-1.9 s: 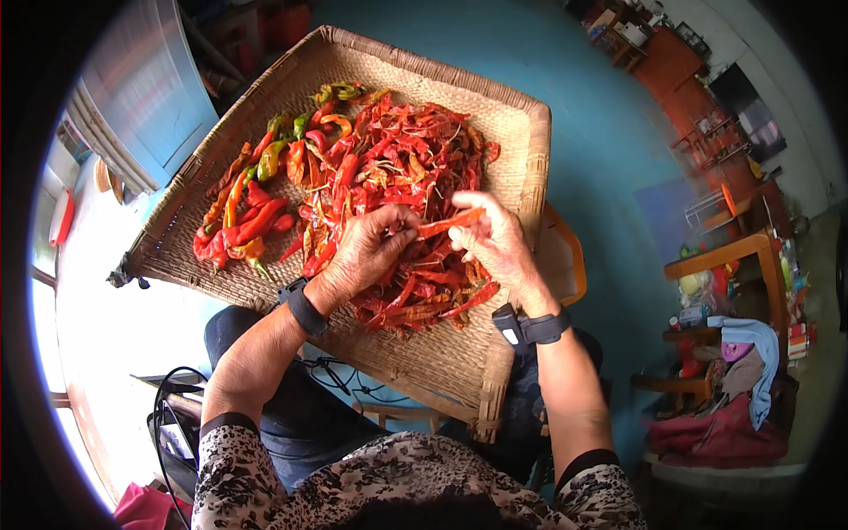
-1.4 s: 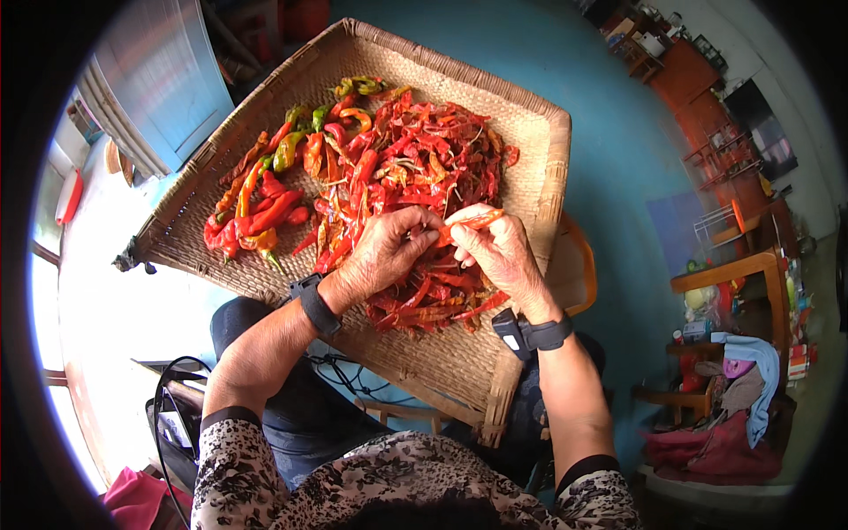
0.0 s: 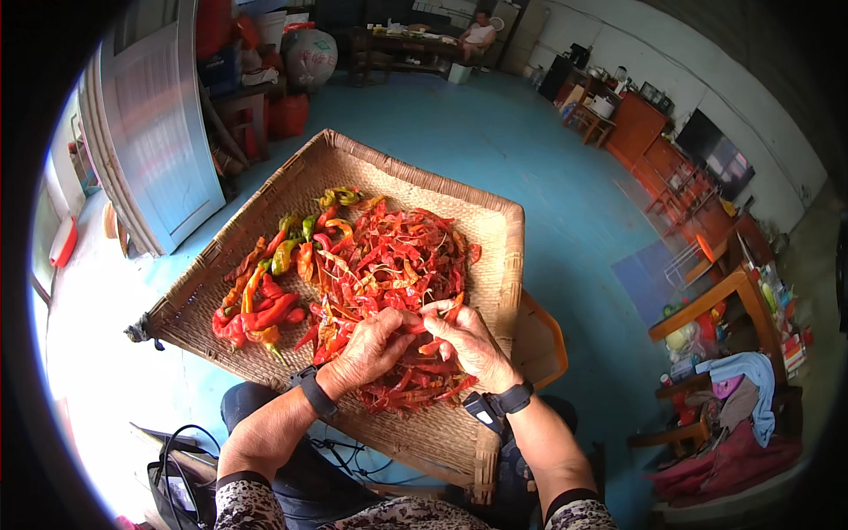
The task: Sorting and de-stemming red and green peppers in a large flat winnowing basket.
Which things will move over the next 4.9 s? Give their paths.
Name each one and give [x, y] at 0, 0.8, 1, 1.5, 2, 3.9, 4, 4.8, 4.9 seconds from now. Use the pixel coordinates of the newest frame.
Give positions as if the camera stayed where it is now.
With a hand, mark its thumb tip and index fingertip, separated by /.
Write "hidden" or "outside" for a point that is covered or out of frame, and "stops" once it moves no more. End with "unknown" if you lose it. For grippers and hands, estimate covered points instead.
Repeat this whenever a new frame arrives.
slender orange-red pepper: [444, 326] [559, 289] [585, 296] hidden hidden hidden hidden hidden hidden
wrinkled red pepper: [415, 323] [528, 275] [561, 287] hidden hidden hidden hidden hidden hidden
dark red dried pepper: hidden hidden hidden hidden hidden [535, 273] [547, 285] hidden hidden
short orange-red pepper: hidden hidden hidden hidden hidden [410, 330] [405, 329] [423, 331] [447, 319]
left hand: [411, 338]/[416, 323] [400, 330]/[405, 322] [400, 333]/[404, 326] [400, 336]/[404, 317] [400, 370]/[406, 336] [408, 336]/[411, 326] stops
right hand: [427, 321]/[423, 319] [562, 269]/[553, 263] [581, 279]/[579, 277] [560, 318]/[577, 296] [433, 359]/[426, 335] [517, 281]/[514, 285] [545, 288]/[548, 293] [439, 323]/[442, 319] [465, 312]/[467, 310]

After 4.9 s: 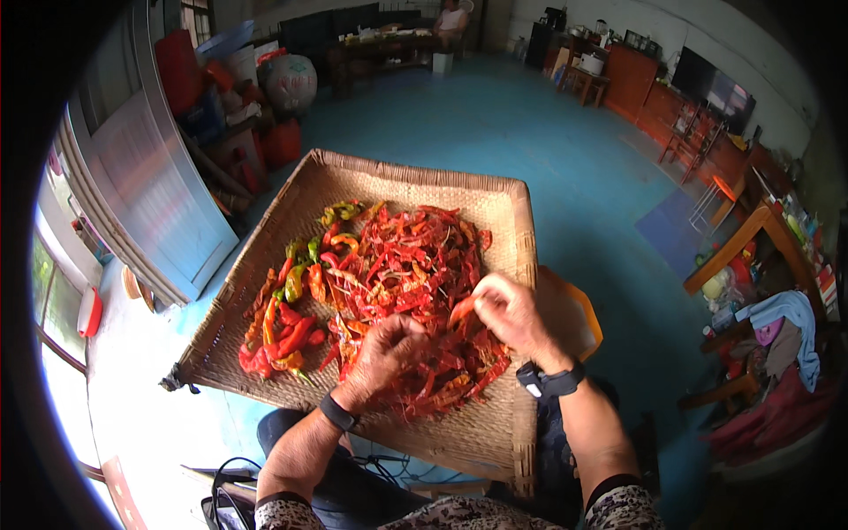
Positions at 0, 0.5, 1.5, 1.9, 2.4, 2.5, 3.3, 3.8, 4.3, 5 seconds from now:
red dried pepper: hidden hidden [417, 304] [422, 311] [514, 262] [550, 248] hidden hidden hidden hidden
left hand: [419, 335]/[421, 333] [434, 360]/[440, 337] [408, 321]/[408, 309] [415, 328]/[420, 316] [413, 325]/[415, 312] [409, 323]/[412, 310] [409, 324]/[418, 318] [430, 373]/[431, 346] [427, 373]/[434, 357] [410, 333]/[405, 320]
right hand: [479, 301]/[481, 298] [535, 283]/[535, 268] [569, 239]/[567, 237] [461, 318]/[458, 294] [508, 269]/[511, 276] [540, 260]/[542, 264] [432, 324]/[436, 314] [541, 285]/[542, 269] [485, 336]/[486, 335] [516, 311]/[516, 286]

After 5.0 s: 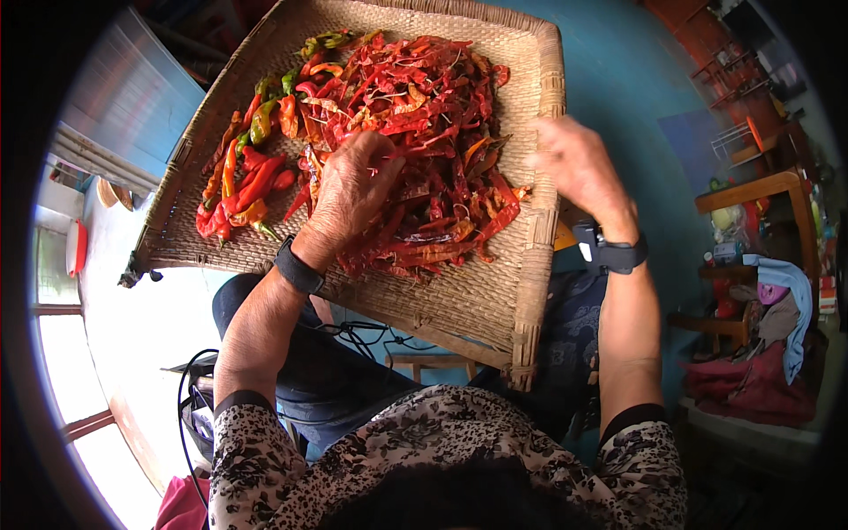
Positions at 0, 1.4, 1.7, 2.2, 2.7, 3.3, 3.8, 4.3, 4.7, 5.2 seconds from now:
long pale red dried pepper: hidden hidden [366, 118] [380, 138] [393, 143] [383, 140] [399, 153] [395, 150] [391, 146] [372, 141]
left hand: [401, 170]/[395, 155] [353, 121]/[369, 129] [368, 123]/[381, 134] [380, 128]/[380, 126] [385, 137]/[385, 136] [372, 126]/[375, 132] [388, 142]/[390, 142] [413, 161]/[412, 165] [387, 144]/[388, 145] [358, 129]/[365, 133]
right hand: [537, 161]/[540, 131] [590, 122]/[590, 114] [476, 155]/[478, 139] [553, 116]/[557, 119] [475, 157]/[477, 143] [550, 118]/[552, 128] [539, 111]/[543, 97] [395, 53]/[408, 43] [420, 113]/[412, 101] [454, 178]/[436, 165]

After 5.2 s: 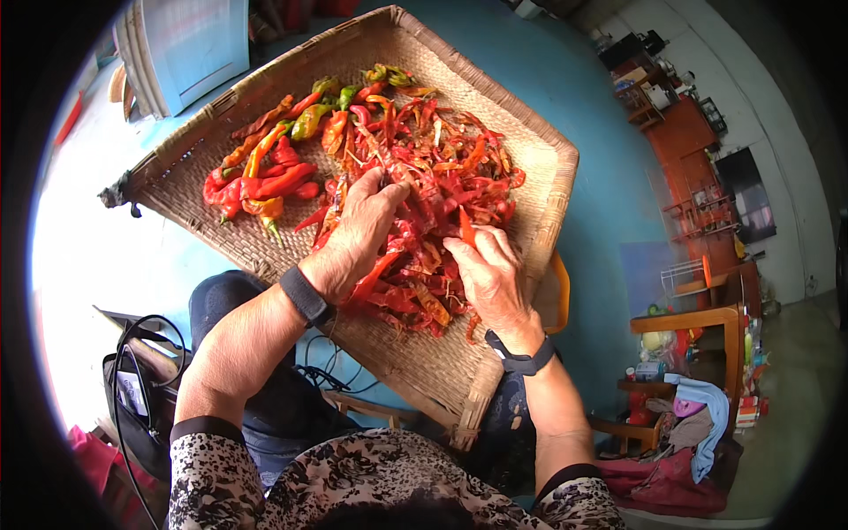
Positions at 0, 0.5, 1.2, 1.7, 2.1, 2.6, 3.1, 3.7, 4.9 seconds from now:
long pale red dried pepper: [416, 199] [428, 209] [431, 220] [427, 223] [425, 228] [428, 234] [427, 236] [432, 240] [429, 246]
pointed orange-red pepper: [466, 228] [587, 237] hidden hidden hidden hidden hidden hidden hidden
small red dried pepper: hidden hidden [506, 208] [580, 244] hidden hidden hidden hidden hidden
small orange-red stemmed pepper: hidden hidden hidden hidden [518, 187] [585, 220] hidden hidden hidden
left hand: [411, 183]/[412, 188] [421, 189]/[421, 197] [424, 200]/[423, 208] [419, 203]/[418, 208] [420, 207]/[420, 212] [427, 213]/[426, 217] [426, 213]/[426, 216] [434, 223]/[434, 223] [430, 231]/[431, 232]
right hand: [466, 258]/[457, 243] [569, 244]/[564, 228] [504, 223]/[511, 221] [582, 244]/[587, 245] [511, 192]/[518, 182] [600, 224]/[596, 223] [515, 206]/[529, 184] [557, 207]/[558, 203] [512, 260]/[507, 247]

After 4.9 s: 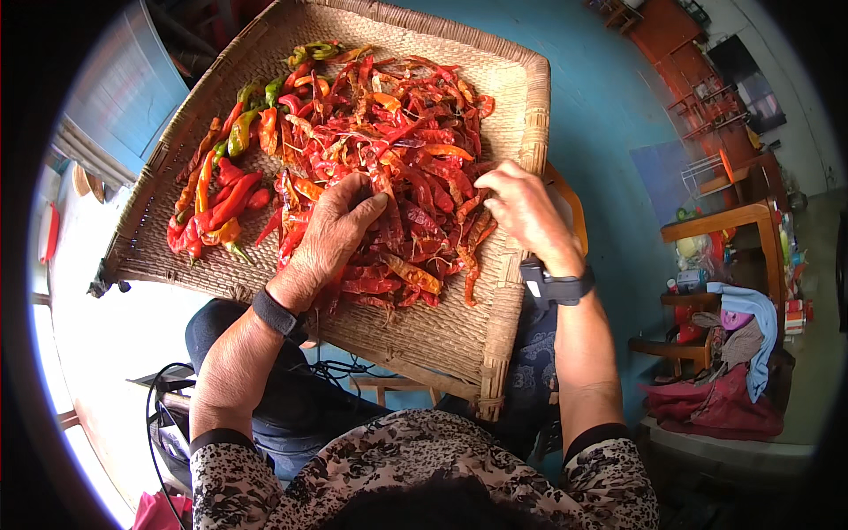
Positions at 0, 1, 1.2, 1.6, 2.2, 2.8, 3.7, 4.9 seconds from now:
long pale red dried pepper: [390, 215] [395, 214] [398, 217] [389, 212] [390, 210] [385, 216] [391, 215] [408, 213]
smooth orange pepper: [448, 151] [448, 151] [448, 151] [479, 131] [582, 163] hidden hidden hidden
left hand: [385, 199]/[388, 198] [388, 199]/[387, 203] [392, 205]/[390, 206] [384, 199]/[383, 204] [385, 191]/[386, 196] [383, 198]/[386, 204] [385, 200]/[382, 208] [401, 207]/[396, 210]
right hand: [497, 199]/[487, 186] [530, 154]/[534, 143] [456, 150]/[459, 130] [506, 129]/[509, 119] [602, 164]/[606, 157] [448, 185]/[450, 173] [490, 161]/[484, 151] [439, 132]/[451, 111]

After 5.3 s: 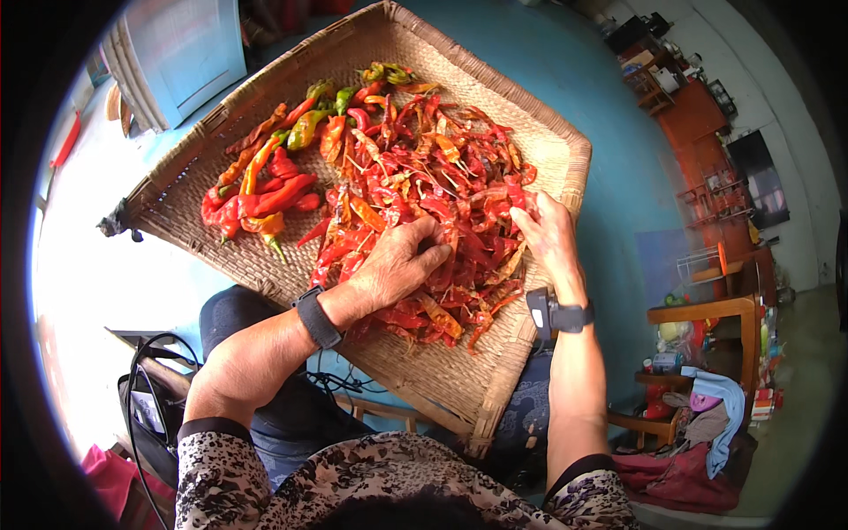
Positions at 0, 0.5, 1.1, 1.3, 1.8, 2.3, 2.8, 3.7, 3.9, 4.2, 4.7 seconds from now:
thin red pepper: hidden [534, 238] [566, 237] [576, 237] [599, 238] hidden hidden hidden hidden hidden hidden
long red dried pepper: hidden [458, 221] [458, 221] [458, 221] [458, 221] [458, 221] [484, 210] hidden hidden hidden hidden
left hand: [444, 250]/[437, 252] [434, 267]/[430, 269] [440, 278]/[434, 270] [444, 273]/[438, 267] [440, 274]/[433, 269] [446, 268]/[440, 264] [446, 273]/[440, 267] [444, 268]/[444, 255] [439, 291]/[446, 270] [442, 310]/[451, 275] [434, 278]/[442, 264]
right hand: [514, 208]/[520, 204] [602, 224]/[607, 212] [524, 255]/[521, 251] [531, 249]/[529, 250] [594, 246]/[599, 239] [475, 236]/[482, 222] [500, 227]/[503, 229] [486, 185]/[486, 153] [389, 178]/[377, 131] [390, 181]/[378, 160] [501, 215]/[496, 203]

